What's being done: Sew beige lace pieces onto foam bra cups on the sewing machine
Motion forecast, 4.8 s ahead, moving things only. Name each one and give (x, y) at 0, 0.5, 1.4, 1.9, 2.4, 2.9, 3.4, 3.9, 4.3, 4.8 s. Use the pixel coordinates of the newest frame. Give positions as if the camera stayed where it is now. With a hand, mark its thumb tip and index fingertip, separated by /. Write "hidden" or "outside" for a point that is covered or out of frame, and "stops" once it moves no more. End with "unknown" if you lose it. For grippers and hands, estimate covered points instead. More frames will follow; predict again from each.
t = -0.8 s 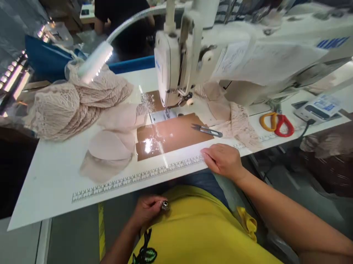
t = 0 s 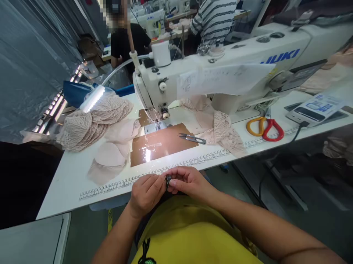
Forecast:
metal bobbin case: (168, 180) (182, 162) (178, 147) stops
empty metal bobbin: hidden hidden (198, 143) (195, 147) (192, 150) (193, 149) (194, 148) (196, 147) stops
left hand: (162, 181)/(170, 175) (180, 163)/(190, 156) (230, 51)/(237, 48) (224, 41)/(221, 51) (220, 39)/(219, 50) (221, 41)/(219, 49) (215, 48)/(217, 49) (216, 44)/(213, 54) (216, 45)/(216, 47) (220, 51)/(219, 52)
right hand: (169, 182)/(162, 177) (186, 163)/(177, 163) (199, 144)/(195, 148) (197, 149)/(191, 149) (196, 151)/(188, 150) (196, 152)/(187, 150) (197, 151)/(191, 151) (199, 150)/(190, 148) stops

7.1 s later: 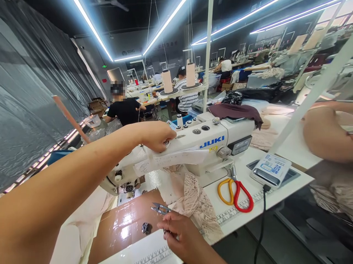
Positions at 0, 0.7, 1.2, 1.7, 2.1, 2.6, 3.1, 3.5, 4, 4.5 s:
empty metal bobbin: (165, 232) (165, 232) hidden hidden hidden hidden (162, 144) stops
left hand: (162, 144)/(164, 144) (160, 138)/(159, 140) (129, 182)/(128, 183) (119, 236)/(122, 230) (126, 233)/(130, 226) (118, 231)/(116, 231) (119, 259)/(118, 257) (123, 260)/(123, 256) (129, 257)/(128, 253) (131, 248)/(131, 245)
right hand: (168, 236)/(154, 231) (168, 236)/(154, 232) (175, 168)/(164, 161) (156, 140)/(157, 136) (155, 141)/(161, 141) (155, 164)/(158, 144) (167, 210)/(162, 208) (165, 212)/(162, 216) (167, 207)/(165, 209) (159, 210)/(158, 206)

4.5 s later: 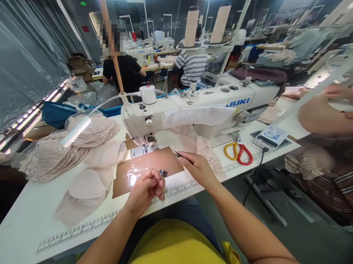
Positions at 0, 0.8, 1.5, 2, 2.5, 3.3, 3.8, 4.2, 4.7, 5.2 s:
metal bobbin case: (163, 173) hidden hidden (162, 178) (162, 175) (153, 173) (158, 173) (156, 172) (160, 179) (168, 206)
grey thread snips: (180, 155) (183, 164) (183, 164) (183, 164) (183, 164) (183, 164) (183, 164) (183, 164) (183, 164) (164, 154)
bobbin full of beige thread: hidden hidden (230, 150) (166, 177) hidden hidden hidden hidden hidden hidden
left hand: (159, 182)/(158, 180) (160, 168)/(166, 164) (164, 177)/(173, 172) (162, 174)/(164, 176) (161, 170)/(160, 172) (153, 166)/(155, 166) (157, 171)/(156, 170) (155, 171)/(155, 169) (159, 176)/(158, 175) (165, 204)/(172, 199)
right hand: (180, 158)/(176, 157) (153, 189)/(156, 188) (230, 150)/(219, 151) (166, 180)/(162, 172) (167, 180)/(160, 166) (164, 178)/(163, 181) (165, 186)/(162, 185) (167, 189)/(162, 188) (166, 178)/(163, 181) (161, 166)/(163, 171)

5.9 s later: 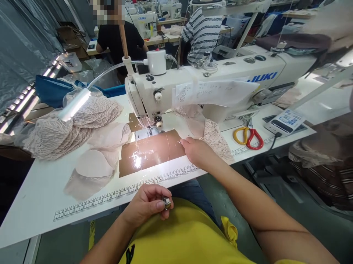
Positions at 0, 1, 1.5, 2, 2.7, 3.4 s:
metal bobbin case: (166, 203) (162, 216) (147, 186) (156, 186) (158, 187) (145, 212)
grey thread snips: (181, 142) (178, 145) (192, 145) stops
left hand: (163, 204)/(169, 196) (160, 220)/(168, 210) (149, 189)/(149, 181) (151, 190)/(155, 179) (155, 190)/(158, 181) (141, 213)/(148, 202)
right hand: (189, 147)/(182, 142) (179, 147)/(178, 142) (159, 204)/(156, 196) (161, 189)/(160, 187) (162, 192)/(161, 190) (172, 162)/(170, 162)

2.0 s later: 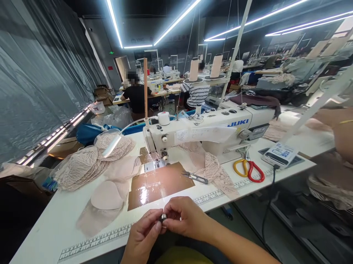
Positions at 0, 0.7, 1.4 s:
metal bobbin case: (163, 218) (165, 219) (152, 250)
left hand: (159, 221)/(162, 210) (162, 221)/(165, 214) (149, 249)/(155, 239)
right hand: (167, 222)/(167, 220) (169, 224)/(168, 222) (178, 194)/(175, 194)

